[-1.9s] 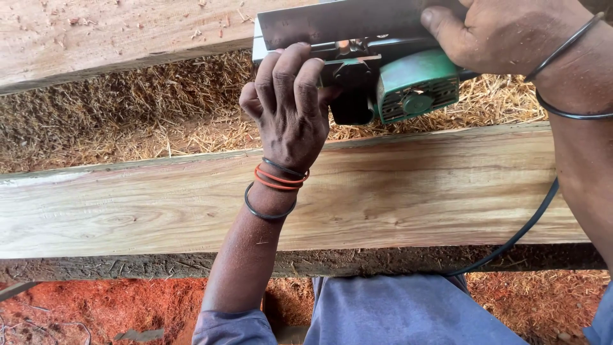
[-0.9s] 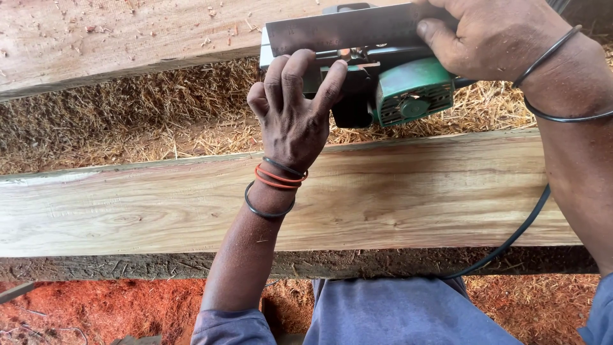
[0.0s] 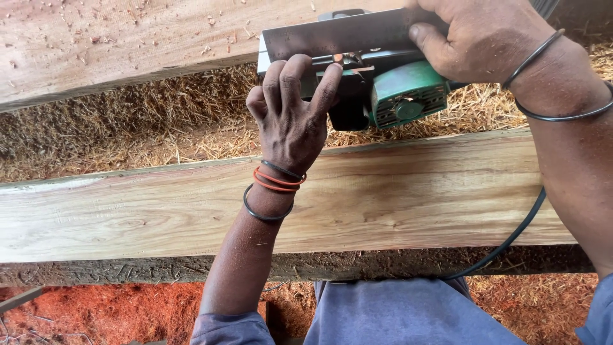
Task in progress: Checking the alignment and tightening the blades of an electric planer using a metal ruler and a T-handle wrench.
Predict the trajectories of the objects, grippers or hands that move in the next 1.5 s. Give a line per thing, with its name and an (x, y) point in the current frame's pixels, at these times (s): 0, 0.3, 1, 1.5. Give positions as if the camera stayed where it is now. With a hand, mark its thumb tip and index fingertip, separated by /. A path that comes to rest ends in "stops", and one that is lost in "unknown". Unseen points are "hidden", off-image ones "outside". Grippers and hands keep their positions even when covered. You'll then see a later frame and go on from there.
metal try square ruler: (400, 28) (414, 4) (430, 1) (425, 3)
right hand: (423, 27)/(420, 16) (433, 8)/(433, 1) (447, 1)/outside (442, 4)/outside

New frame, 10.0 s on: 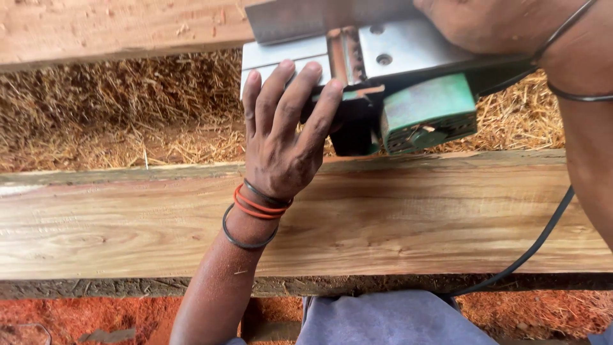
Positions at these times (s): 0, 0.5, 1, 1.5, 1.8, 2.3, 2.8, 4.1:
green electric planer: (388, 79) (385, 87) (379, 106) (383, 100) (385, 99) (383, 101) (385, 97) (385, 96)
metal try square ruler: hidden (414, 3) (419, 16) (410, 23) (412, 21) stops
left hand: (331, 106)/(338, 79) (333, 115)/(340, 91) (330, 130)/(342, 113) (327, 125)/(339, 106) (329, 124)/(341, 106) (332, 127)/(340, 105) (334, 124)/(366, 93) (327, 118)/(345, 97)

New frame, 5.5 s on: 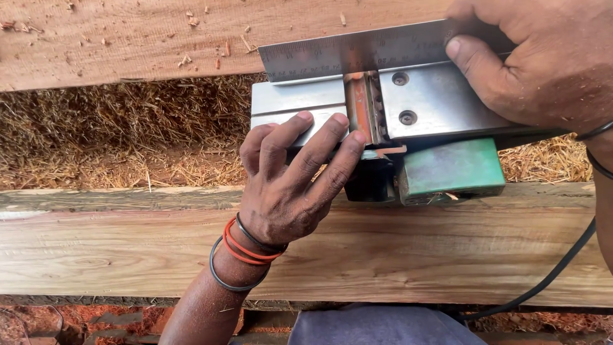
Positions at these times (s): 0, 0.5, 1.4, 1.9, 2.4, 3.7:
right hand: (464, 37)/(458, 24) (468, 33)/(478, 30) (460, 33)/(467, 50) (452, 34)/(464, 57) stops

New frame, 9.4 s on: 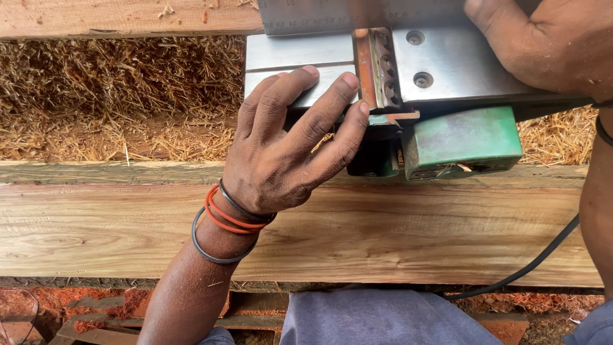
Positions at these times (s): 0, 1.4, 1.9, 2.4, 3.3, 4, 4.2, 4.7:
green electric planer: (418, 96) (420, 95) (419, 94) (422, 95) (425, 79) (296, 45) (184, 69) (177, 78)
metal try square ruler: (452, 9) hidden hidden (445, 11) (448, 6) outside outside outside
T-handle wrench: hidden hidden hidden hidden hidden outside outside (488, 48)
left hand: (350, 115)/(363, 103) (351, 115)/(372, 93) (350, 115)/(373, 93) (354, 117)/(375, 95) (359, 113)/(370, 88) (251, 109)/(252, 63) (157, 126)/(139, 90) (143, 116)/(125, 82)

